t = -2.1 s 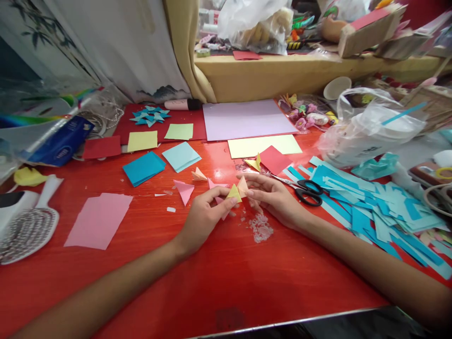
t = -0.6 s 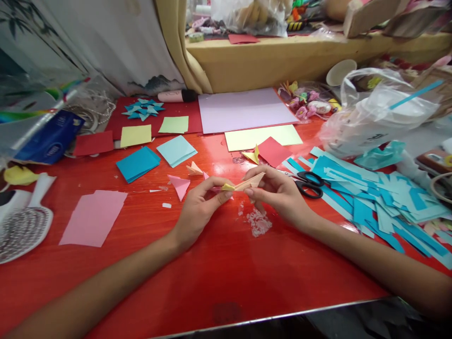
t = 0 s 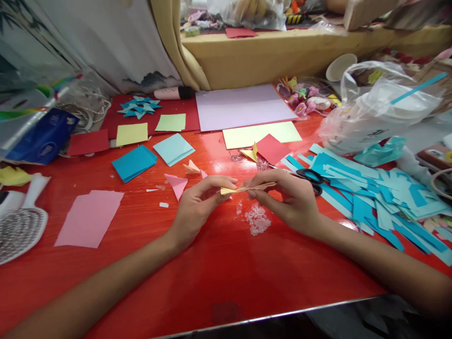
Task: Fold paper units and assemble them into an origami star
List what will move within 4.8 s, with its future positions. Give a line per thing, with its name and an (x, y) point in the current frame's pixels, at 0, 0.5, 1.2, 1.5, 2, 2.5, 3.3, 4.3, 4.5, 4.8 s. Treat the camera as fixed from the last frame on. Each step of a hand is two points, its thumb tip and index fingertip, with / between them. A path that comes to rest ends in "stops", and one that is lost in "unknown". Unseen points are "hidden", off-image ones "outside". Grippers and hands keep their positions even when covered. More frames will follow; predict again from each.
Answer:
left hand: (231, 192)/(235, 189) (231, 192)/(236, 188) (230, 193)/(238, 191) (231, 193)/(238, 191) (235, 198)/(241, 196) (237, 198)/(240, 198) (237, 198)/(239, 202) (236, 197)/(243, 200) stops

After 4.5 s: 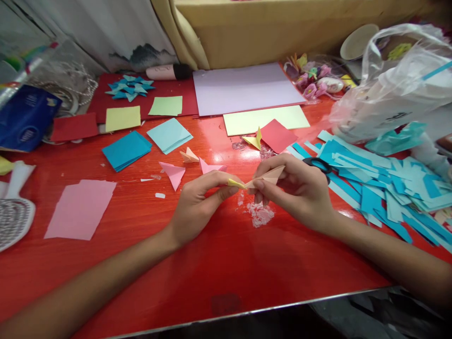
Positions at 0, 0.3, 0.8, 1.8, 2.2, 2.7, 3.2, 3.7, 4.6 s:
yellow folded paper unit: (236, 183) (236, 184) (236, 183) (235, 185) (230, 177) (235, 184) (240, 196) (238, 192) (220, 178)
peach folded paper unit: (270, 176) (267, 174) (271, 180) (270, 186) (251, 175) (249, 184) (259, 197) (257, 192) (229, 168)
left hand: (238, 187)/(246, 190) (238, 188)/(245, 189) (239, 191)/(245, 193) (238, 192)/(244, 193) (235, 184)/(235, 179) (238, 186)/(240, 195) (251, 204)/(241, 214) (246, 198)/(242, 204) (219, 173)/(224, 164)
right hand: (256, 185)/(257, 182) (254, 183)/(256, 181) (258, 186)/(258, 183) (257, 191)/(252, 193) (251, 172)/(251, 182) (245, 182)/(246, 193) (258, 157)/(245, 173) (224, 176)/(216, 172) (228, 162)/(237, 171)

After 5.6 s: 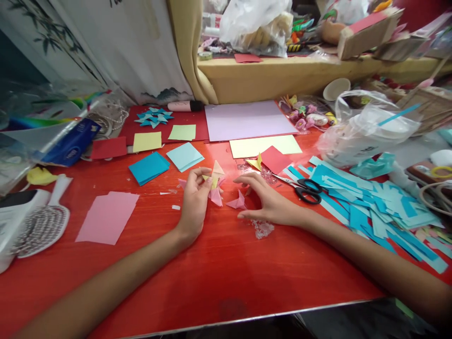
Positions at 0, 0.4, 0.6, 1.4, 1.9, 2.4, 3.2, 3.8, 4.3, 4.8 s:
yellow folded paper unit: (214, 182) (226, 187) (227, 189) (223, 195) (224, 193) hidden hidden hidden hidden hidden
peach folded paper unit: (218, 171) (234, 182) (235, 182) (231, 187) (232, 193) (233, 198) (237, 202) (238, 203) (238, 203) (241, 197)
pink folded paper unit: (238, 201) (241, 196) (247, 195) (245, 191) (259, 187) (259, 199) (259, 198) (259, 198) (259, 195) (264, 191)
left hand: (213, 177)/(211, 173) (224, 184)/(220, 176) (227, 186)/(222, 175) (230, 193)/(227, 187) (236, 193)/(236, 194) (240, 198)/(240, 199) (241, 200)/(243, 200) (235, 201)/(245, 201) (238, 202)/(244, 202) (244, 200)/(249, 197)
right hand: (239, 213)/(232, 183) (243, 195)/(237, 190) (247, 189)/(244, 179) (251, 199)/(240, 190) (254, 192)/(260, 189) (253, 203)/(249, 201) (254, 204)/(250, 205) (251, 203)/(248, 202) (249, 200)/(248, 200) (256, 196)/(255, 193)

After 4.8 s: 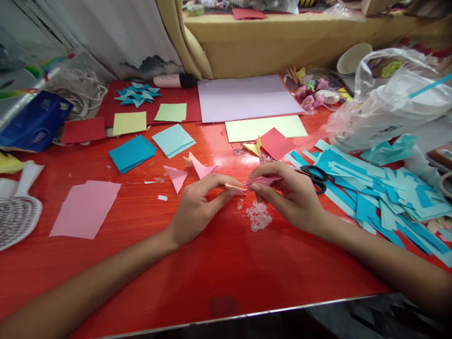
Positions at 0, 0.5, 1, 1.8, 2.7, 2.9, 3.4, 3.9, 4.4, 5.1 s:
pink folded paper unit: (261, 181) (260, 185) (260, 185) (260, 186) (259, 193) (260, 193) (260, 192) (258, 193) (253, 180) (249, 186)
left hand: (237, 191)/(243, 188) (236, 192)/(241, 189) (237, 191)/(242, 192) (237, 193)/(242, 192) (233, 193)/(242, 190) (234, 194)/(242, 190) (234, 193)/(241, 190) (234, 195)/(242, 192) (233, 185)/(241, 179) (234, 187)/(237, 201)
right hand: (251, 186)/(251, 183) (251, 190)/(249, 187) (252, 191)/(248, 188) (252, 191)/(248, 189) (253, 195)/(248, 195) (253, 196)/(247, 196) (252, 196)/(246, 193) (252, 197)/(244, 194) (248, 181)/(247, 186) (242, 188)/(242, 193)

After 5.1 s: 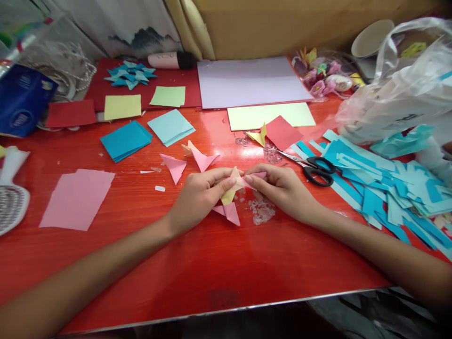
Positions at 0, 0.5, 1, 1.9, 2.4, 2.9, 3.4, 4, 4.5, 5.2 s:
yellow folded paper unit: (228, 196) (227, 195) (227, 194) (225, 195) (223, 195) (221, 194) (221, 197) (221, 199) (218, 194) (219, 198)
peach folded paper unit: (236, 178) (235, 176) (234, 175) (218, 173) (217, 172) (216, 171) (215, 175) (216, 177) hidden hidden
pink folded paper unit: (254, 177) (253, 175) (250, 173) (233, 165) (233, 165) (232, 165) (233, 168) (234, 171) (230, 167) (233, 171)
yellow folded paper unit: (258, 137) (258, 137) (258, 137) (246, 144) (244, 166) (258, 170) (253, 165) (253, 171) (254, 177) (255, 177)
left hand: (237, 178)/(240, 193) (238, 177)/(244, 178) (236, 176)/(242, 168) (233, 177)/(226, 162) (232, 175)/(229, 165) (230, 173)/(229, 165) (237, 173)/(234, 172) (237, 174)/(236, 173) (231, 168)/(233, 172) (232, 172)/(234, 175)
right hand: (245, 179)/(244, 185) (244, 178)/(242, 181) (243, 176)/(248, 189) (250, 156)/(240, 138) (250, 167)/(240, 166) (254, 161)/(249, 162) (249, 168)/(244, 154) (247, 174)/(245, 156) (249, 177)/(246, 161) (246, 177)/(246, 162)

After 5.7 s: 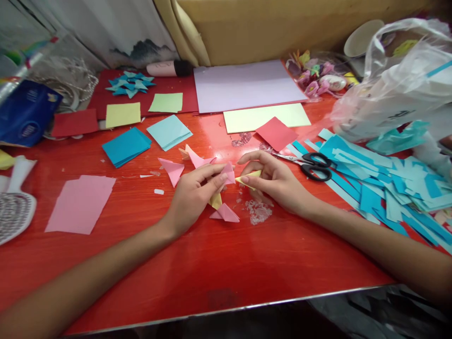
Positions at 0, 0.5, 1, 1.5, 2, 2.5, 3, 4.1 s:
left hand: (228, 175)/(233, 172) (228, 176)/(236, 177) (229, 175)/(234, 176) (229, 177)/(236, 177) (229, 175)/(233, 174) (230, 178)/(235, 177) (232, 180)/(237, 178) (227, 174)/(223, 164)
right hand: (240, 178)/(240, 164) (241, 179)/(242, 165) (241, 179)/(240, 166) (240, 179)/(240, 164) (241, 179)/(239, 165) (239, 180)/(240, 166) (241, 178)/(242, 166) (240, 178)/(249, 188)

